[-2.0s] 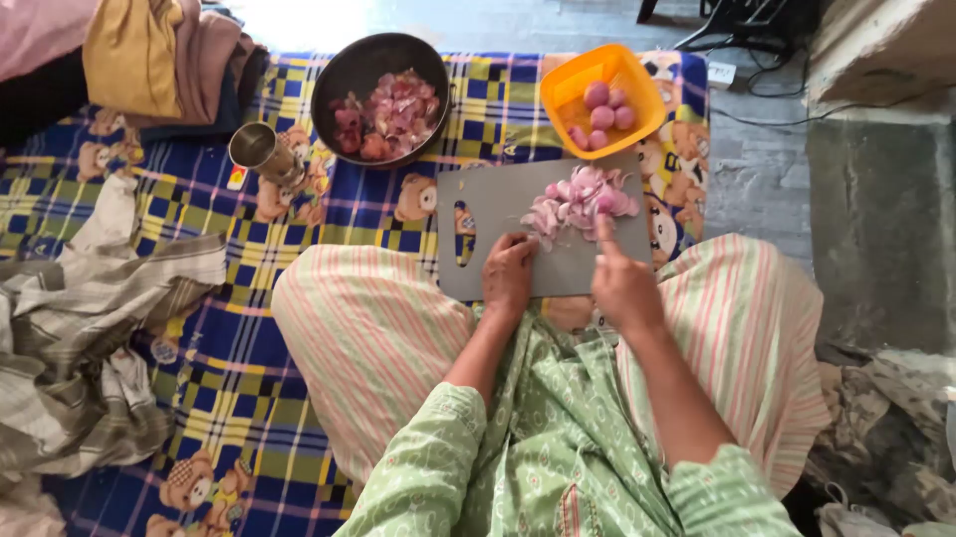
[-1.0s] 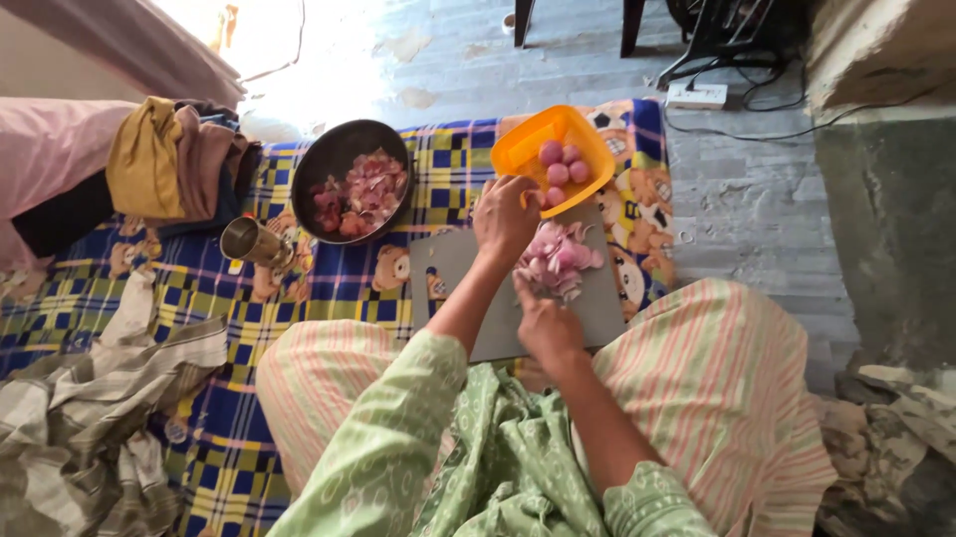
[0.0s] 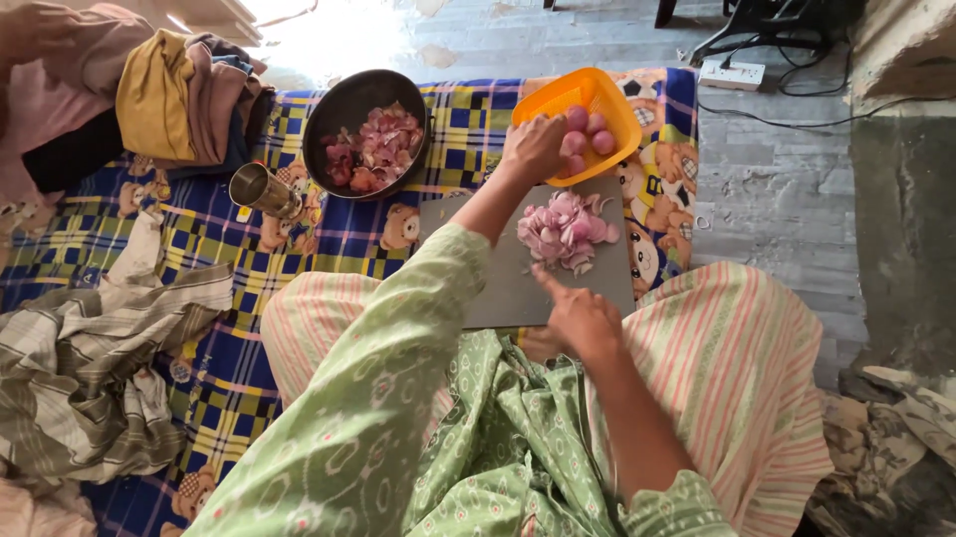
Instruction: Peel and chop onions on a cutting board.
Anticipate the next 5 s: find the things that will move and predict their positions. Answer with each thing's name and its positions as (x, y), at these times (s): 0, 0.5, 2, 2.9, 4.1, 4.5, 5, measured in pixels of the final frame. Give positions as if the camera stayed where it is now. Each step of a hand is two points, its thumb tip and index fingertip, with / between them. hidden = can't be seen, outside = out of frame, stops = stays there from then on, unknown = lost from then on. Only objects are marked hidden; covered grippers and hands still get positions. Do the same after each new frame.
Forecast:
small knife with green handle: (533, 267) (531, 256) (498, 274) (495, 267) (480, 276) (483, 268) (354, 161)
small red onion: (505, 242) (490, 274) (490, 274) (478, 270) (478, 289) stops
left hand: (568, 156)/(559, 133) (497, 280)/(488, 261) (483, 285)/(489, 283) (463, 274)/(476, 255) (470, 294)/(483, 276) (475, 296)/(483, 268) (487, 279)/(484, 274)
right hand: (562, 308)/(537, 266) (545, 288)/(552, 266) (518, 309)/(525, 301) (508, 289)/(516, 290) (474, 303)/(492, 309) (494, 293)/(508, 324) (348, 192)/(393, 201)

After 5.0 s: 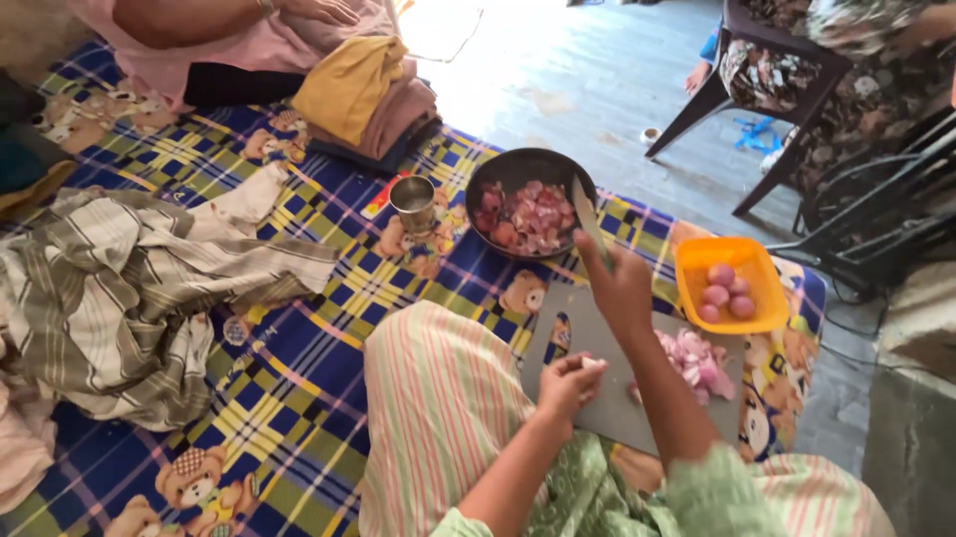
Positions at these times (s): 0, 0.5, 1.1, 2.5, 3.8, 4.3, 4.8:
small knife with green handle: (589, 218) (547, 184) (632, 354) (626, 365) (655, 335) (661, 353) (658, 349)
small red onion: (592, 364) (610, 373) (596, 341) (617, 358) (642, 358) stops
left hand: (600, 364)/(590, 356) (618, 380)/(615, 367) (602, 341)/(600, 331) (621, 362)/(624, 353) (638, 372)/(639, 344) stops
right hand: (578, 241)/(592, 264) (537, 206)/(566, 205) (641, 385)/(650, 366) (636, 416)/(630, 375) (667, 360)/(662, 381) (655, 371)/(652, 378) (656, 366)/(653, 380)

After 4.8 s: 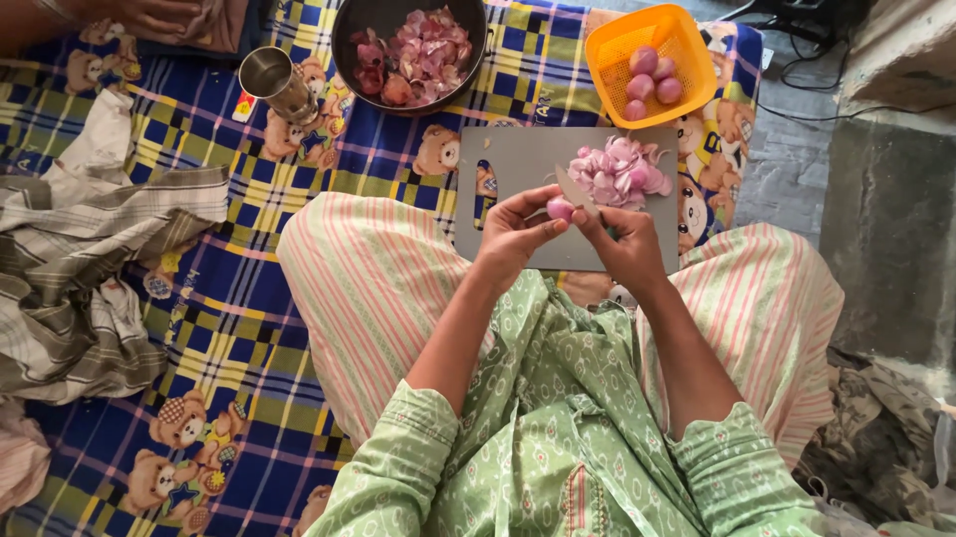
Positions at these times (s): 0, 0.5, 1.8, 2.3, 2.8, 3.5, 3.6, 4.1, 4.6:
small knife with green handle: (578, 197) (575, 229) (580, 204) (581, 204) (590, 204) (586, 188) (589, 183) (584, 179) (586, 189)
right hand: (577, 217)/(581, 232) (558, 237)/(583, 239) (570, 217)/(581, 215) (574, 216)/(572, 214) (573, 213)/(582, 211) (589, 208)/(583, 241) (595, 204)/(586, 237) (590, 204)/(587, 239) (579, 205)/(583, 230)

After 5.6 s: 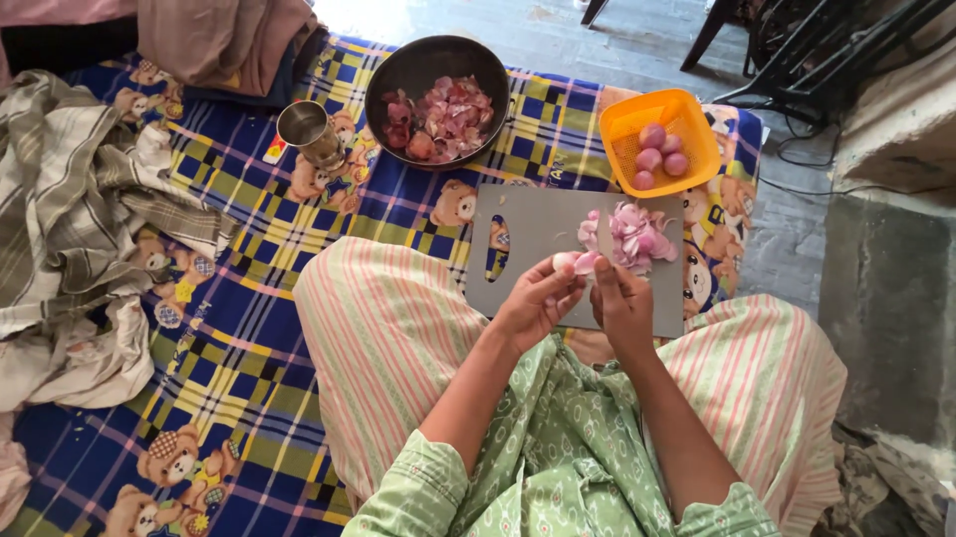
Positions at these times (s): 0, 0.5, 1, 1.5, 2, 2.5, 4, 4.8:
small knife with green handle: (605, 242) (576, 268) (596, 254) (596, 248) (549, 244) (571, 249) (585, 275) (564, 272)
small red onion: (566, 263) (570, 280) (587, 276) (586, 266) (541, 258) (540, 275) (541, 262) (557, 267)
pink onion peel: (586, 263) (560, 281) (547, 306) hidden hidden hidden hidden hidden
left hand: (564, 267)/(578, 258) (550, 250)/(579, 250) (558, 269)/(573, 300) (405, 64)/(454, 66) (523, 267)/(523, 259) (555, 285)/(539, 267) (548, 263)/(543, 238) (559, 267)/(561, 256)
right hand: (606, 264)/(598, 293) (563, 293)/(588, 280) (580, 282)/(593, 266) (577, 269)/(587, 258) (545, 277)/(555, 239) (576, 270)/(582, 262) (589, 307)/(593, 288) (576, 325)/(572, 275)

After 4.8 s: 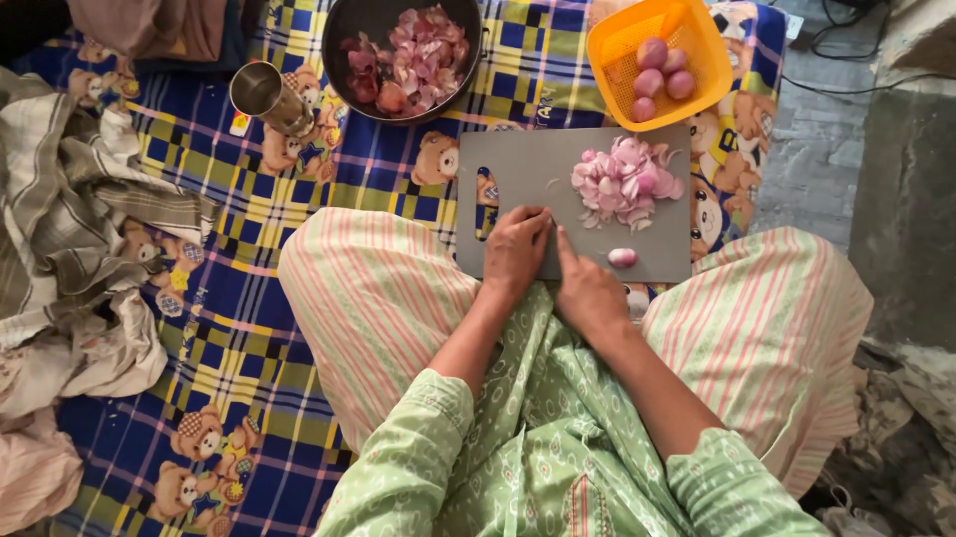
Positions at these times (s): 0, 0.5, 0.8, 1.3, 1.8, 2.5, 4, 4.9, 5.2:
left hand: (548, 222)/(549, 210) (546, 224)/(547, 214) (544, 224)/(547, 216) (539, 229)/(547, 216) (541, 230)/(546, 218) (540, 234)/(543, 225) (539, 235)/(542, 230) stops

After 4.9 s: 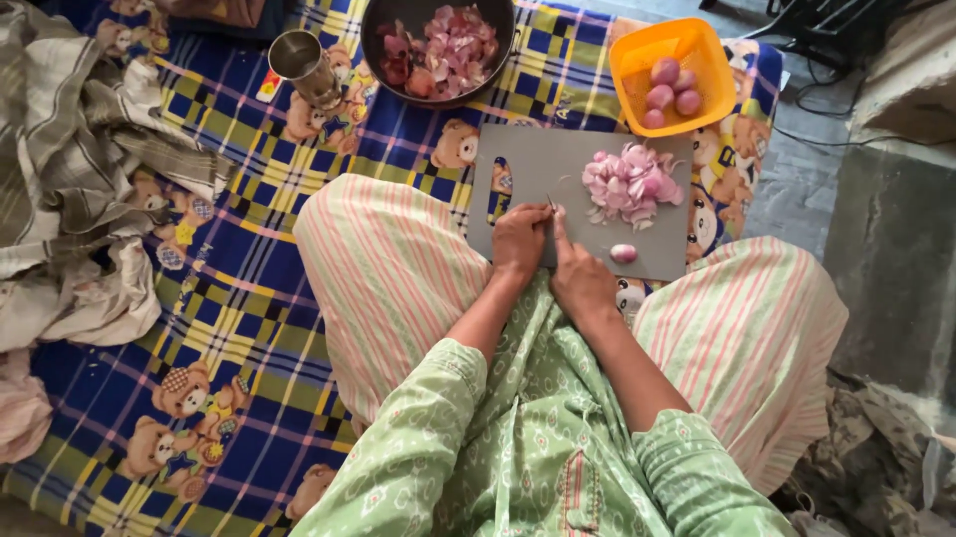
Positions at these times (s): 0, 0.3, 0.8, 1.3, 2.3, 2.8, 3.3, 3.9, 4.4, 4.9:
small knife with green handle: (554, 210) (555, 211) (555, 210) (551, 208) (551, 217) (556, 219) (574, 214) (582, 223) (578, 211) (566, 218)
small onion slice: hidden hidden hidden hidden (555, 210) (558, 210) (577, 198) stops
right hand: (565, 266)/(560, 209) (566, 265)/(561, 210) (566, 263)/(561, 208) (566, 260)/(558, 204) (558, 267)/(558, 214) (577, 267)/(565, 223) (582, 258)/(582, 209) (589, 251)/(595, 234) (581, 259)/(590, 216) (578, 275)/(574, 226)

